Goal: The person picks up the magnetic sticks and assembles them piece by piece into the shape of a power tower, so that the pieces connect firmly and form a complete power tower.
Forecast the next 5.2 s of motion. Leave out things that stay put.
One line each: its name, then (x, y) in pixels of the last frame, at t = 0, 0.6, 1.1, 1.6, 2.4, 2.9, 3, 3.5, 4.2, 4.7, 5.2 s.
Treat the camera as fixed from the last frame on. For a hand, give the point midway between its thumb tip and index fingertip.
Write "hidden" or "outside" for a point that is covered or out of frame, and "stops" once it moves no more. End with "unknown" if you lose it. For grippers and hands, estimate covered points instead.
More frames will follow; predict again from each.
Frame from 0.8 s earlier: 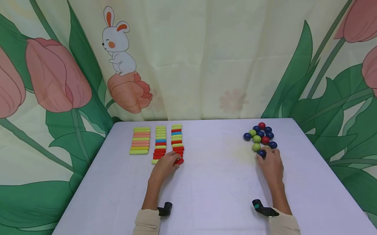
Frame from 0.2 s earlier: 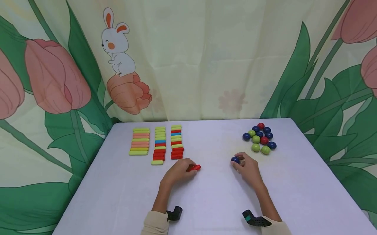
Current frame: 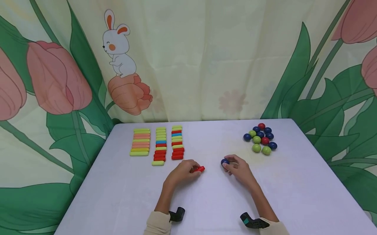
short red magnetic stick: (200, 169) (204, 169) (202, 171) (202, 173) (203, 161) (206, 158) (206, 158) (208, 162) (211, 162) (211, 158) (210, 158)
dark blue magnetic ball: (225, 163) (213, 166) (210, 168) (208, 170) (191, 158) (193, 158) (193, 158) (197, 163) (201, 163) (201, 155) (201, 154)
lime green magnetic ball: (256, 148) (256, 148) (256, 148) (256, 147) (228, 160) (215, 158) (215, 158) (218, 160) stops
short red magnetic stick: (177, 158) (177, 158) (177, 158) (177, 158) (177, 158) (177, 158) (177, 158) (177, 158) (180, 157) (194, 162) (198, 161)
left hand: (202, 173) (207, 172) (206, 171) (212, 174) (198, 157) (201, 156) (201, 157) (203, 163) (181, 159) (195, 167) (201, 165)
right hand: (226, 162) (213, 166) (220, 163) (256, 147) (228, 160) (215, 159) (215, 159) (218, 160) stops

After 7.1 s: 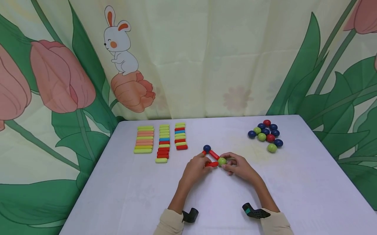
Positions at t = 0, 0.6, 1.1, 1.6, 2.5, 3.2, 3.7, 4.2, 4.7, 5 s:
short red magnetic stick: (214, 155) (212, 157) (208, 157) (198, 163) (198, 173) (198, 173) (203, 175) stops
dark blue magnetic ball: (207, 149) (202, 153) (201, 163) (201, 173) (201, 181) (204, 179) (214, 179) (217, 174) stops
lime green magnetic ball: (222, 161) (221, 160) (218, 155) (196, 153) hidden hidden hidden (195, 174) stops
short red magnetic stick: (203, 153) (203, 162) (203, 169) (211, 169) (210, 174) (211, 172) (213, 166) stops
short red magnetic stick: (213, 164) (214, 167) (217, 165) (206, 156) (203, 161) (201, 159) (200, 161) (201, 162) stops
lime green magnetic ball: (272, 148) (272, 148) (272, 148) (274, 147) (216, 157) (209, 157) (205, 157) stops
left hand: (213, 167) (207, 156) (205, 162) (207, 167) (205, 163) (203, 161) (203, 164) (204, 163) (200, 161) (186, 151)
right hand: (223, 162) (222, 161) (244, 147) (270, 146) (217, 157) (217, 163) (216, 172) (213, 164) (213, 163) (212, 169)

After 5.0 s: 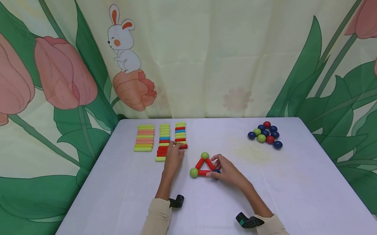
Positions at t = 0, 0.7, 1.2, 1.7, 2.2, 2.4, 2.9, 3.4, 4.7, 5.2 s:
short red magnetic stick: (205, 173) (207, 171) (208, 171) (208, 168) (208, 166) (208, 166) (208, 164) (208, 163) (204, 157) (205, 157)
dark blue magnetic ball: (216, 173) (219, 168) (218, 169) (219, 168) (219, 166) (219, 165) (219, 164) (219, 164) (207, 166) (207, 169)
lime green magnetic ball: (194, 172) (197, 174) (197, 172) (197, 168) (197, 166) (197, 166) (198, 164) (198, 163) (202, 149) (203, 150)
short red magnetic stick: (210, 164) (210, 161) (211, 161) (213, 159) (213, 157) (213, 157) (213, 156) (213, 155) (214, 160) (214, 162)
short red magnetic stick: (200, 164) (200, 163) (201, 163) (202, 159) (202, 158) (202, 157) (203, 155) (204, 155) (211, 151) (212, 153)
lime green magnetic ball: (205, 156) (203, 154) (205, 154) (206, 151) (207, 150) (207, 150) (208, 149) (209, 148) (221, 154) (222, 156)
short red magnetic stick: (183, 147) (192, 149) (204, 147) (208, 145) (208, 144) (208, 143) (209, 142) (210, 141) (224, 149) (224, 151)
short lime green magnetic stick: (160, 159) (160, 159) (160, 159) (160, 159) (162, 159) (165, 160) (195, 154) (198, 156) (203, 143) (203, 144)
short red magnetic stick: (161, 155) (161, 155) (161, 155) (161, 155) (161, 155) (161, 155) (161, 155) (161, 155) (201, 157) (204, 160)
left hand: (186, 150) (194, 151) (208, 147) (192, 145) (166, 161) (168, 163) (198, 154) (194, 154) (204, 161) (210, 164)
right hand: (211, 168) (217, 170) (217, 170) (217, 168) (217, 167) (217, 166) (218, 165) (218, 163) (226, 154) (225, 156)

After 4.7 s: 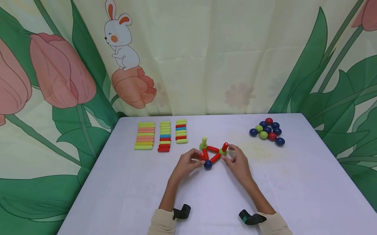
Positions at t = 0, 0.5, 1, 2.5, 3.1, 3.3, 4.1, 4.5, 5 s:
dark blue magnetic ball: (208, 164) (208, 168) (203, 166) (200, 164) (200, 164) (200, 165) (200, 164) (202, 165) (205, 167)
lime green magnetic ball: (203, 147) (204, 148) (203, 148) (211, 150) (211, 149) (211, 149) (210, 147) (209, 147) (202, 148)
short red magnetic stick: (216, 158) (216, 160) (212, 162) (212, 165) (212, 166) (212, 165) (212, 163) stops
short red magnetic stick: (213, 149) (213, 151) (212, 152) (217, 158) (217, 157) (217, 157) (216, 155) (216, 155) (212, 152)
lime green magnetic ball: (223, 152) (223, 154) (222, 158) (223, 167) (224, 167) (223, 167) (224, 163) (224, 163) (222, 157)
short red magnetic stick: (225, 147) (225, 149) (224, 153) (225, 162) (226, 162) (225, 162) (225, 158) (225, 158) (224, 151)
short lime green magnetic stick: (204, 141) (205, 142) (204, 142) (213, 144) (213, 145) (213, 144) (211, 143) (210, 143) (204, 143)
dark blue magnetic ball: (280, 142) (280, 142) (280, 142) (258, 139) (216, 138) (214, 139) (213, 137) (212, 137) (205, 137)
red magnetic ball: (272, 136) (272, 136) (272, 136) (272, 136) (272, 136) (272, 136) (276, 141) (270, 145) (243, 140)
left hand: (205, 159) (212, 163) (208, 165) (207, 162) (207, 163) (207, 164) (208, 164) (208, 166) (210, 168)
right hand: (227, 152) (226, 154) (241, 150) (260, 138) (216, 140) (215, 140) (273, 136) (270, 145) (242, 139)

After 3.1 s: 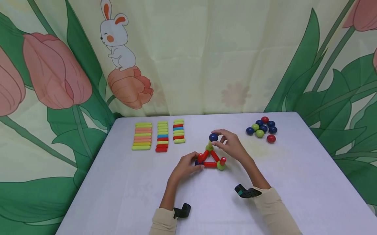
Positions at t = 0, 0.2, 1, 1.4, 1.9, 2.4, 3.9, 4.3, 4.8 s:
short red magnetic stick: (205, 155) (205, 155) (204, 153) (205, 153) (201, 153) (204, 161) (207, 165) stops
dark blue magnetic ball: (198, 163) (198, 164) (198, 163) (200, 164) (203, 166) (210, 172) (216, 172) (218, 166) (219, 166)
lime green magnetic ball: (209, 148) (209, 148) (207, 146) (206, 146) (200, 147) (199, 153) (197, 160) stops
short red magnetic stick: (210, 164) (210, 164) (210, 162) (211, 163) (212, 160) (216, 162) (216, 160) (214, 156) (214, 156)
short red magnetic stick: (215, 156) (215, 156) (214, 154) (213, 154) (209, 151) (210, 154) (206, 156) stops
lime green magnetic ball: (221, 166) (221, 166) (221, 162) (222, 162) (219, 156) (220, 155) (215, 151) (211, 148) (210, 148)
short red magnetic stick: (223, 161) (223, 161) (223, 157) (223, 156) (221, 150) (222, 149) (217, 146) (211, 142) (212, 142)
short lime green magnetic stick: (210, 144) (210, 144) (209, 142) (208, 142) (201, 142) (200, 148) (197, 155) stops
short red magnetic stick: (200, 158) (200, 158) (200, 158) (201, 159) (204, 160) (210, 165) (216, 165) (218, 160) (218, 160)
dark blue magnetic ball: (213, 137) (212, 138) (210, 136) (209, 137) (202, 136) (201, 141) (198, 147) stops
red magnetic ball: (271, 138) (271, 138) (272, 139) (267, 143) (240, 138) (229, 142) (218, 139) (213, 134) (212, 135)
dark blue magnetic ball: (250, 131) (250, 131) (250, 131) (250, 131) (250, 131) (250, 131) (249, 133) (242, 139) (231, 137)
left hand: (205, 163) (205, 163) (206, 163) (206, 165) (207, 167) (201, 151) (202, 159) (203, 160) (203, 163)
right hand: (214, 139) (212, 139) (269, 135) (266, 144) (239, 138) (227, 143) (249, 134) (242, 139) (231, 137)

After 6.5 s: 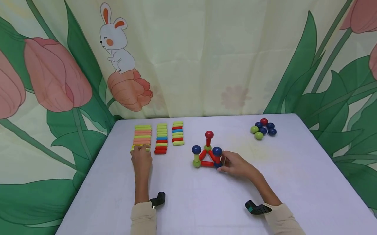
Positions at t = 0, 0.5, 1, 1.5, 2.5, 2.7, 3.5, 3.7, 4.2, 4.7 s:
dark blue magnetic ball: (218, 165) (213, 171) (212, 171) (213, 172) (213, 172) (213, 172) (212, 171) (212, 167) (210, 167) (204, 165)
lime green magnetic ball: (197, 164) (193, 162) (192, 162) (193, 163) (193, 164) (193, 164) (198, 155) (203, 149) (208, 148) (208, 147)
short red magnetic stick: (212, 155) (211, 163) (210, 163) (210, 163) (210, 163) (210, 163) (216, 162) (218, 160) (218, 162) (214, 162)
short red magnetic stick: (203, 155) (201, 157) (201, 156) (202, 156) (201, 157) (201, 158) (206, 154) (210, 151) (220, 153) (217, 153)
lime green magnetic ball: (207, 148) (208, 151) (208, 151) (208, 151) (208, 151) (208, 151) (219, 154) (223, 154) (227, 156) (225, 159)
short red magnetic stick: (209, 142) (210, 145) (210, 146) (210, 146) (209, 145) (208, 145) (218, 147) (224, 146) (229, 151) (226, 154)
short lime green magnetic stick: (197, 157) (193, 157) (192, 156) (193, 157) (193, 160) (193, 160) (199, 151) (204, 146) (208, 144) (208, 143)
short red magnetic stick: (217, 159) (213, 165) (212, 164) (212, 165) (212, 165) (212, 165) (212, 164) (213, 161) (212, 161) (206, 159)
dark blue magnetic ball: (197, 149) (193, 149) (193, 149) (193, 149) (194, 154) (194, 155) (199, 146) (204, 140) (208, 138) (208, 137)
red magnetic ball: (209, 134) (211, 138) (211, 138) (211, 138) (209, 139) (207, 139) (219, 139) (226, 138) (230, 143) (228, 147)
dark blue magnetic ball: (217, 151) (212, 157) (212, 157) (212, 157) (212, 157) (212, 157) (213, 157) (214, 153) (214, 153) (207, 152)
long lime green magnetic stick: (140, 150) (143, 155) (180, 148) (196, 146) (201, 147) (202, 148) (209, 147) (214, 144) (219, 145) (218, 147)
long yellow magnetic stick: (141, 146) (141, 146) (141, 146) (141, 146) (141, 146) (141, 146) (141, 146) (143, 146) (141, 152) (179, 142)
left hand: (152, 151) (144, 156) (180, 143) (196, 145) (202, 146) (203, 147) (162, 143) (150, 148) (141, 152) (180, 138)
right hand: (221, 167) (219, 170) (215, 148) (212, 147) (210, 147) (208, 147) (218, 150) (222, 149) (227, 155) (223, 159)

